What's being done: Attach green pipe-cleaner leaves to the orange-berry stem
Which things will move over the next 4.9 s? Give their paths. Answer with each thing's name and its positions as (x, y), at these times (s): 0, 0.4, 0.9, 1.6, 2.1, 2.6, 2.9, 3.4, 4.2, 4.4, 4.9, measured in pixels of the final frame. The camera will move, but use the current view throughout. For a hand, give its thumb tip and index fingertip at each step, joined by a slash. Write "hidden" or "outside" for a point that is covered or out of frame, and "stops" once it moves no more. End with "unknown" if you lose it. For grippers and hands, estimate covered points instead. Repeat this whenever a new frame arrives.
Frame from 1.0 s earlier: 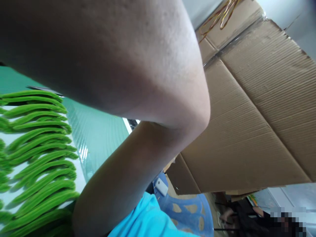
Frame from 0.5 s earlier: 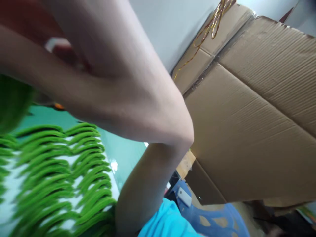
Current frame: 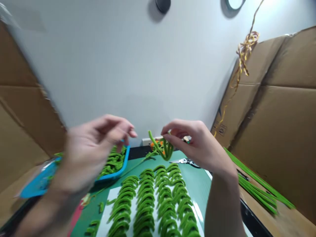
green pipe-cleaner leaf: (164, 149) (158, 140) (143, 142) (139, 136) (141, 134) (146, 133) (146, 136) (147, 136) (142, 135) (142, 134) (138, 135)
left hand: (131, 124)/(135, 129) (148, 136)/(137, 127) (147, 140)/(148, 138) (147, 137)/(143, 149) (151, 138)/(146, 139) (150, 141)/(145, 159) (152, 147)/(145, 167) (144, 137)/(139, 162) (149, 136)/(146, 153) (146, 136)/(149, 143) (146, 135)/(143, 144)
right hand: (165, 137)/(162, 140) (164, 132)/(160, 129) (148, 131)/(146, 130) (151, 125)/(148, 123) (155, 122)/(152, 121) (156, 121)/(152, 105) (150, 127)/(140, 121) (150, 128)/(151, 129) (149, 130)/(150, 134) (152, 131)/(150, 132) (149, 134)/(146, 136)

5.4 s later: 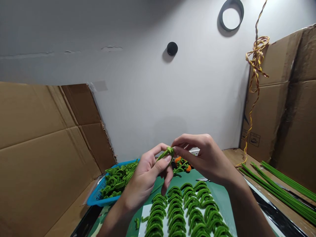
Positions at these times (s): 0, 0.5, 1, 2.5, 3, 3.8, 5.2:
green pipe-cleaner leaf: (166, 153) (168, 153) (167, 155) (162, 147) (161, 150) (161, 153) (164, 153)
left hand: (174, 154)/(174, 157) (171, 150)/(171, 162) (175, 154)/(176, 158) (165, 145)/(164, 149) (167, 146)/(164, 148) (166, 149)/(161, 157) (172, 153)/(168, 165)
right hand: (174, 150)/(172, 154) (174, 153)/(175, 159) (174, 149)/(175, 153) (171, 154)/(167, 143) (171, 154)/(171, 151) (170, 157)/(170, 158) (174, 149)/(174, 154)

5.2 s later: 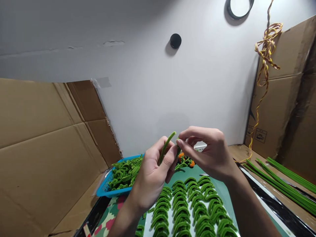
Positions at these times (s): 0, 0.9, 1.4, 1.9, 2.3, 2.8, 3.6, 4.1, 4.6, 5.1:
green pipe-cleaner leaf: (169, 147) (176, 149) (169, 146) (167, 145) (164, 148) (163, 149) (162, 149) (168, 153) (166, 149) (166, 148)
left hand: (177, 147)/(173, 159) (183, 153)/(184, 157) (176, 146)/(177, 151) (174, 144)/(174, 146) (176, 147)/(175, 151) (176, 147)/(173, 148) (174, 145)/(171, 149) (182, 153)/(176, 159) (178, 146)/(175, 151) (173, 145)/(170, 148)
right hand: (179, 143)/(179, 148) (182, 141)/(171, 137) (179, 143)/(175, 143) (176, 144)/(179, 146) (178, 149)/(182, 154) (179, 149)/(181, 154) (178, 150)/(181, 156) (171, 143)/(184, 156) (176, 142)/(183, 152) (172, 141)/(183, 156)

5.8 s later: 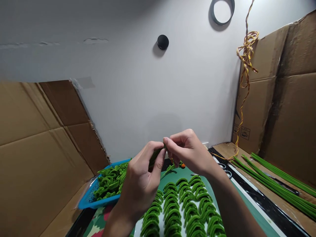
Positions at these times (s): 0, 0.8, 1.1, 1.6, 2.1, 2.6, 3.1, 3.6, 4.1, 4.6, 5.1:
green pipe-cleaner leaf: (156, 155) (149, 158) (148, 160) (147, 158) (147, 157) (149, 161) (157, 166) (150, 165) (159, 157) (153, 152) (164, 151)
left hand: (167, 152)/(170, 150) (161, 151)/(157, 161) (159, 156)/(155, 168) (160, 151)/(156, 163) (161, 151)/(158, 160) (162, 154)/(161, 160) (159, 159)/(155, 165) (161, 156)/(161, 165) (164, 150)/(165, 160) (161, 147)/(162, 147) (162, 158)/(166, 149)
right hand: (161, 142)/(173, 161) (162, 156)/(161, 154) (162, 160)/(161, 158) (161, 153)/(161, 157) (160, 157)/(161, 155) (163, 154)/(165, 155) (159, 160)/(172, 169) (161, 153)/(173, 161) (163, 151)/(170, 160) (161, 143)/(167, 152) (161, 147)/(176, 157)

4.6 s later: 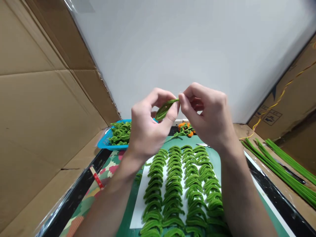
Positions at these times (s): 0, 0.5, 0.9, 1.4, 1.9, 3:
green pipe-cleaner leaf: (166, 109) (180, 111) (173, 110) (172, 119) (179, 102) (198, 94)
left hand: (177, 105)/(177, 106) (175, 119)/(182, 110) (175, 99)/(181, 115) (187, 113)/(184, 120) (180, 107)/(178, 117) (200, 119)/(192, 124)
right hand: (179, 99)/(184, 112) (178, 104)/(195, 120) (185, 99)/(185, 109) (184, 110)/(193, 119) (192, 92)/(192, 103) (206, 80)/(205, 87)

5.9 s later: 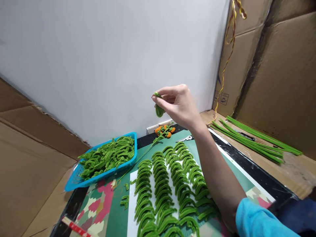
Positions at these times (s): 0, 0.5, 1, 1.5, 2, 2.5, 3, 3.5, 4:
green pipe-cleaner leaf: (159, 107) (162, 107) (151, 119) (135, 119) (138, 124) (133, 127) (112, 125) (107, 121) (111, 122)
right hand: (153, 97)/(154, 106) (157, 99)/(160, 109) (144, 112)/(146, 118) (134, 115)/(127, 110) (141, 133)/(141, 124) (141, 129)/(137, 124) (122, 137)/(121, 131) (119, 139)/(108, 140) (128, 133)/(118, 136)

